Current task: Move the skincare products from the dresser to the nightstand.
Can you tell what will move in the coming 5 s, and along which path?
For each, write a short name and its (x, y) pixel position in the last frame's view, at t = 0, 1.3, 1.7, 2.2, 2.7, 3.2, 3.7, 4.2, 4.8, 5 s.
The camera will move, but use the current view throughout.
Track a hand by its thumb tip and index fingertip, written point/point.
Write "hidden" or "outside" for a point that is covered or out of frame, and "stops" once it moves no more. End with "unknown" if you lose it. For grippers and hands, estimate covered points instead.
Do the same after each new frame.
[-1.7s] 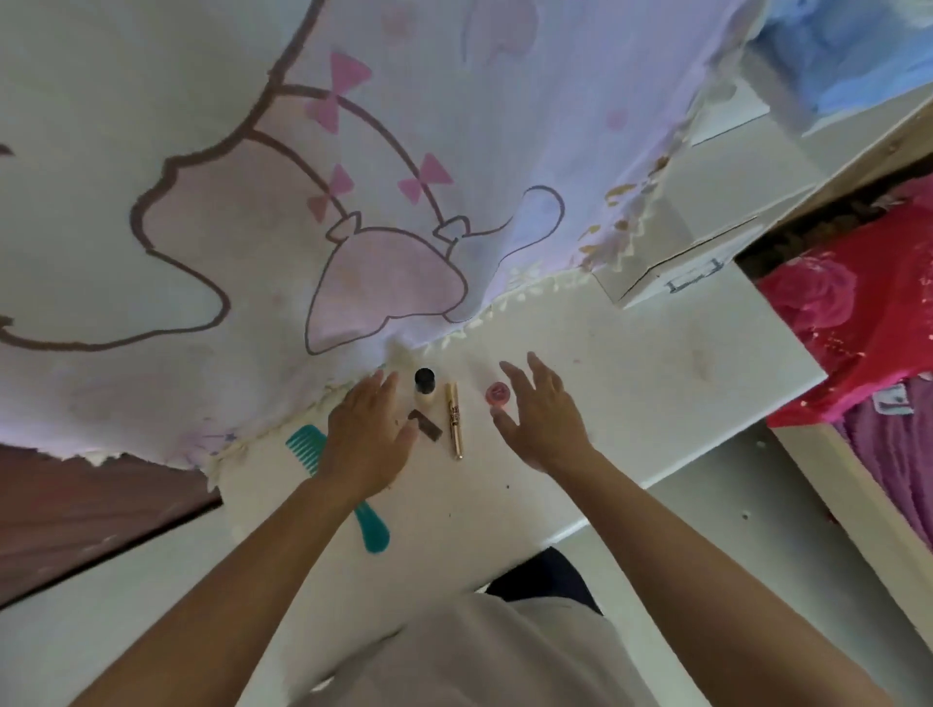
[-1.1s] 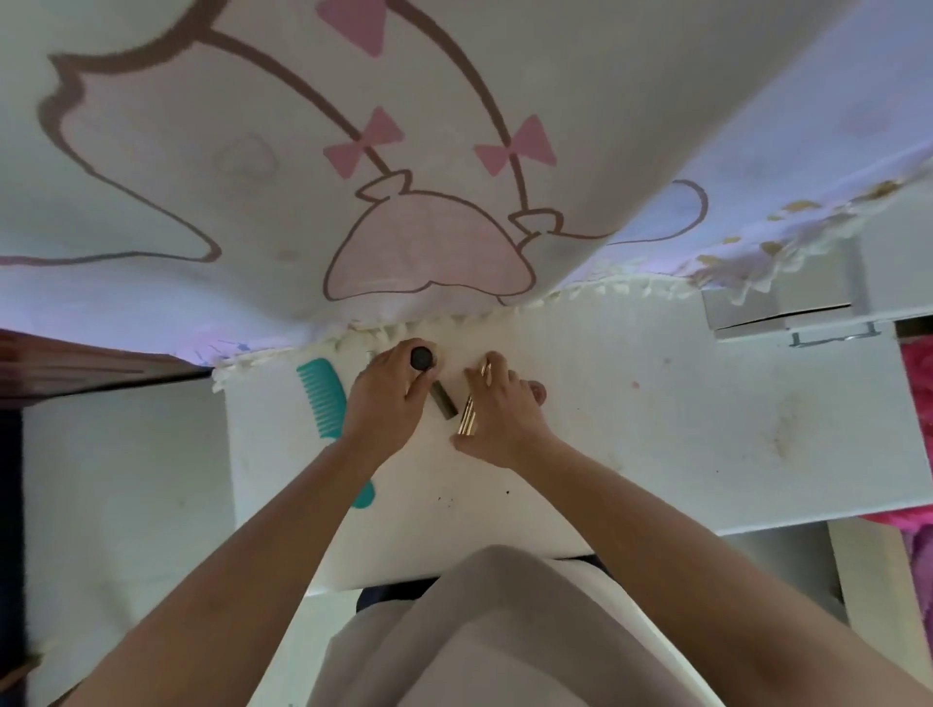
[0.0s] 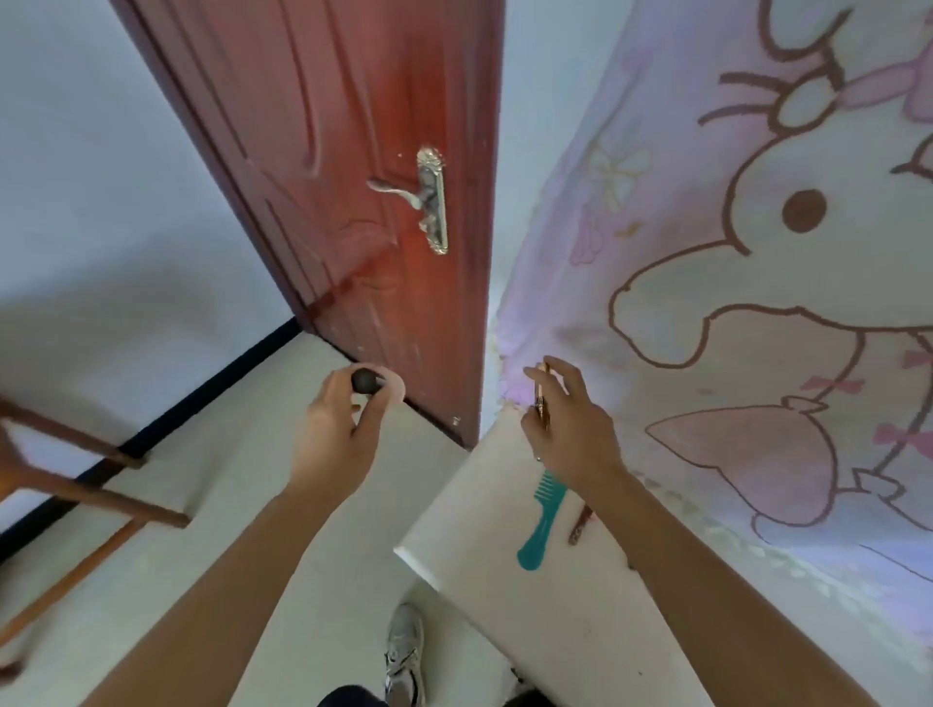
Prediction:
foundation bottle with black cap: (373, 383) outside outside outside outside hidden hidden hidden hidden hidden
slim gold cosmetic tube: (541, 401) outside outside outside outside outside stops
left hand: (385, 389)/(387, 381) outside outside outside outside outside outside outside/(34, 529) (501, 543)/(549, 481) (556, 518)/(580, 468)
right hand: (532, 413)/(530, 378) outside outside outside outside outside outside outside (585, 700)/outside (632, 650)/(723, 641)

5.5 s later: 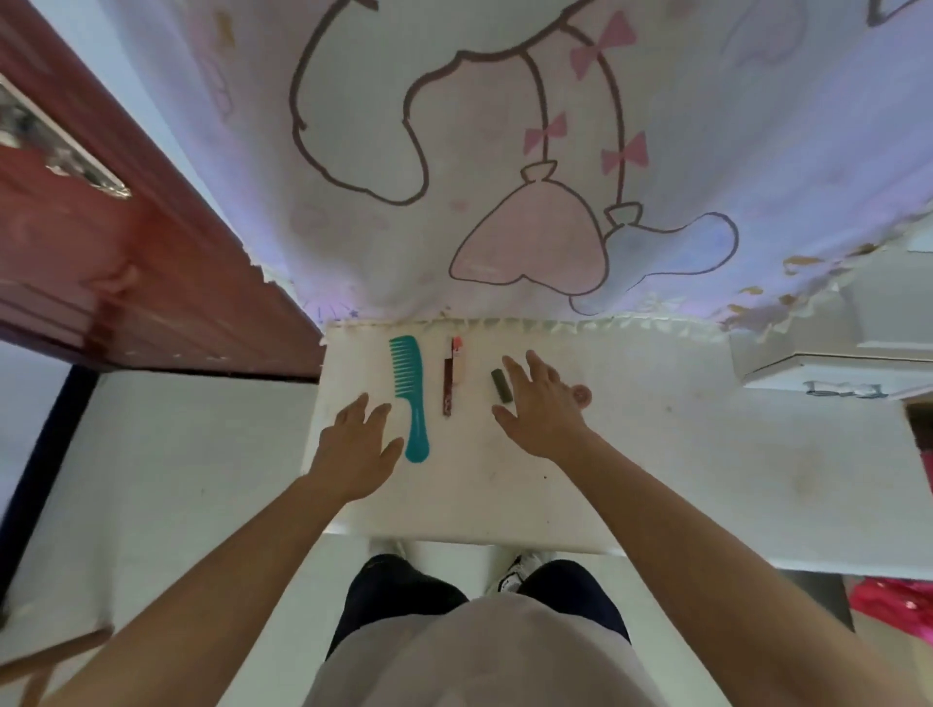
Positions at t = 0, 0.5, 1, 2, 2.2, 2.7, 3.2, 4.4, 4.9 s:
teal comb: (411, 396) (411, 396) (356, 392) outside outside hidden hidden outside outside
brown makeup pencil with white cap: (448, 382) (448, 382) (416, 407) (312, 487) (168, 642) outside outside outside outside
pink lip balm tube: (458, 354) hidden hidden (291, 460) (142, 623) outside outside outside outside
left hand: (399, 434)/(382, 400) (425, 420)/(393, 387) (342, 430)/(335, 398) outside/(16, 692) outside unknown
right hand: (495, 403)/(510, 353) (428, 363)/(449, 320) (441, 410)/(445, 388) (298, 494)/(289, 460) (147, 661)/(139, 623) outside outside outside outside

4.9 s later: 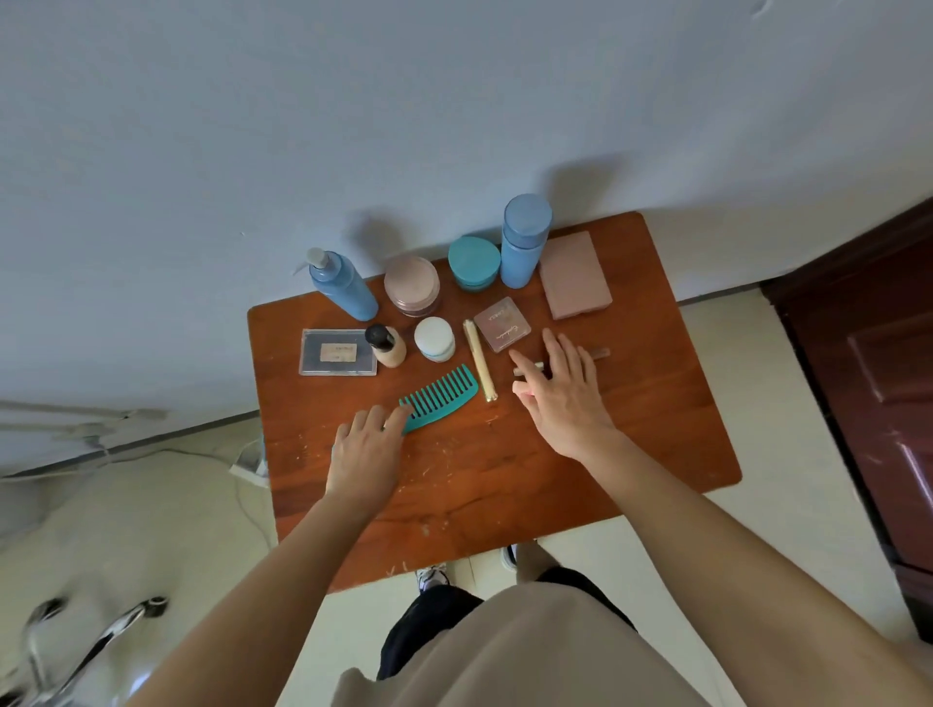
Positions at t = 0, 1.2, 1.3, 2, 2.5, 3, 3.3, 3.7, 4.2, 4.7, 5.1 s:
left hand: (395, 446)/(404, 407) (380, 403)/(369, 351) (430, 400)/(431, 347) unknown
right hand: (523, 394)/(518, 350) (577, 406)/(606, 358) (632, 453)/(681, 400) unknown

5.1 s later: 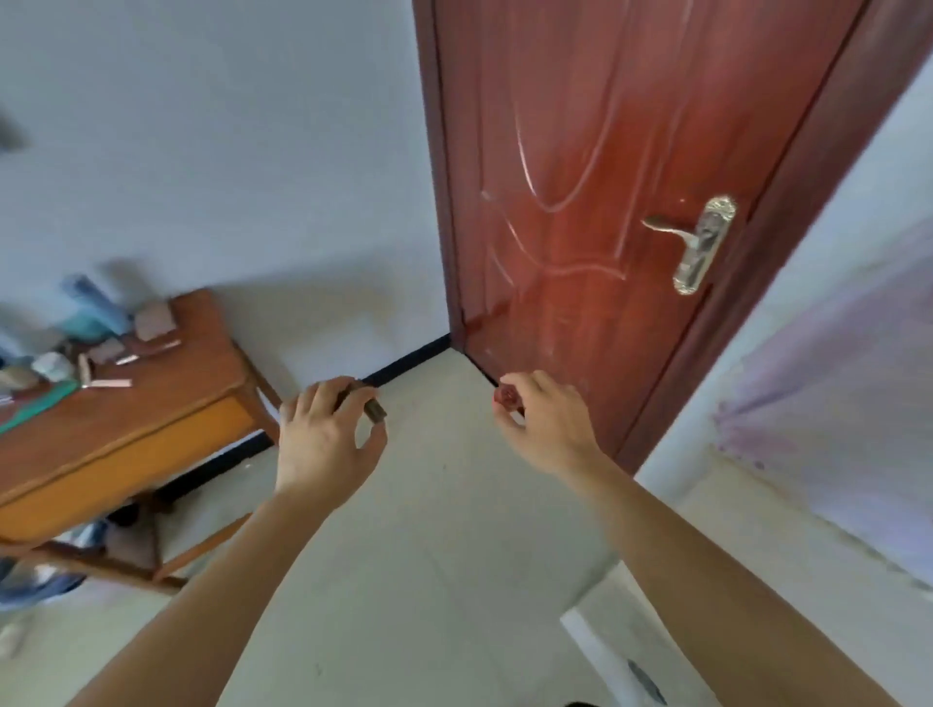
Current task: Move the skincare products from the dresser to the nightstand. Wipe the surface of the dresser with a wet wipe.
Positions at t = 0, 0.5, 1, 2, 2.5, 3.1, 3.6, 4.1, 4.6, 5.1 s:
short dark lipstick: (372, 408) (43, 433) outside outside outside hidden hidden hidden hidden hidden
small round red jar: (507, 396) (203, 385) (58, 331) (54, 407) hidden hidden hidden hidden hidden hidden
left hand: (374, 424)/(367, 397) (66, 449)/(43, 431) outside outside outside (171, 491)/(222, 418) outside unknown
right hand: (499, 406)/(506, 396) (187, 391)/(193, 377) (49, 339)/(44, 321) (34, 413)/(44, 399) (57, 320)/(88, 300) (263, 652)/(355, 663) unknown

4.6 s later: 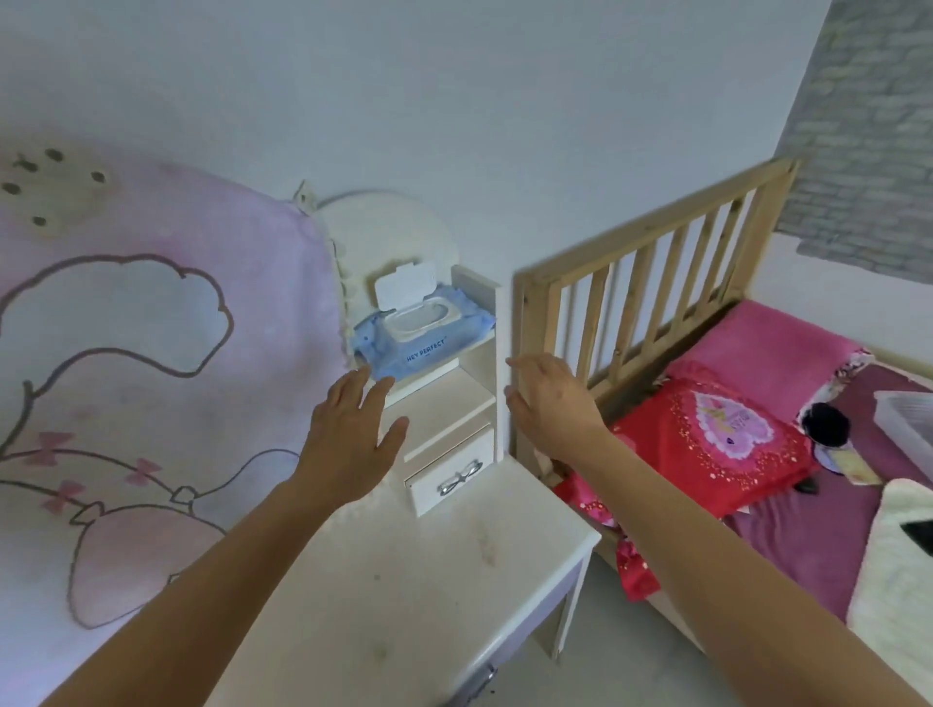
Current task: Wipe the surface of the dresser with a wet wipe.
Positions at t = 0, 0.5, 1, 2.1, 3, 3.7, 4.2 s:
left hand: (402, 416)/(385, 382) (441, 300)/(413, 315) (436, 299)/(410, 312) (371, 336)/(374, 347) stops
right hand: (512, 385)/(513, 359) (492, 333)/(474, 301) (482, 320)/(469, 314) (420, 308)/(424, 319) (407, 318)/(407, 322) (416, 290)/(426, 299) (415, 309)/(413, 314)

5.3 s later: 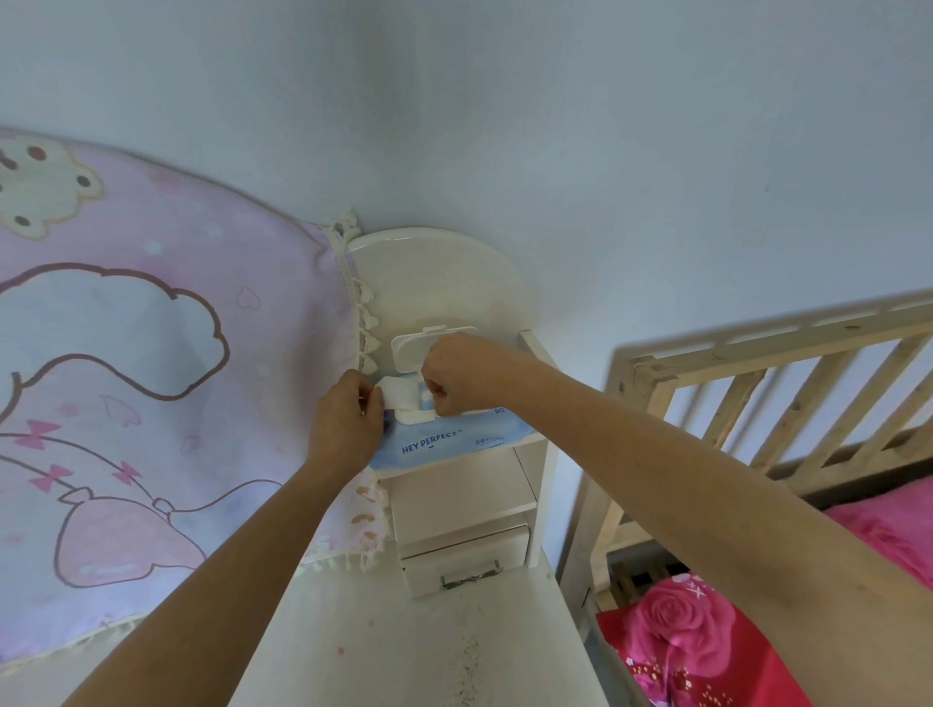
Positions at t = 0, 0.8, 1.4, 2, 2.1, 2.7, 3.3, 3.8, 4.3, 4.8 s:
white wet wipe: (430, 391) (443, 379) (466, 297) (442, 378) (449, 391) (480, 549) (490, 510) (487, 522) (459, 533) (465, 545)
blue wet wipe pack: (445, 418) (443, 415) (454, 401) (454, 415) (447, 417) (447, 417) (461, 401) (455, 405) stops
left hand: (372, 391)/(370, 400) (377, 394)/(372, 407) (382, 400)/(378, 413) (389, 407)/(387, 415) (379, 425)/(376, 421) (424, 520)/(421, 497) (470, 410)/(471, 382) (462, 530)/(458, 514) (399, 512)/(413, 513) (426, 529)/(425, 517)
right hand: (448, 388)/(463, 393) (446, 361)/(457, 367) (539, 252)/(522, 266) (480, 350)/(471, 347) (492, 369)/(478, 367) (495, 520)/(497, 542) (513, 485)/(498, 487) (488, 484)/(489, 505) (537, 476)/(498, 485) (506, 520)/(507, 504)

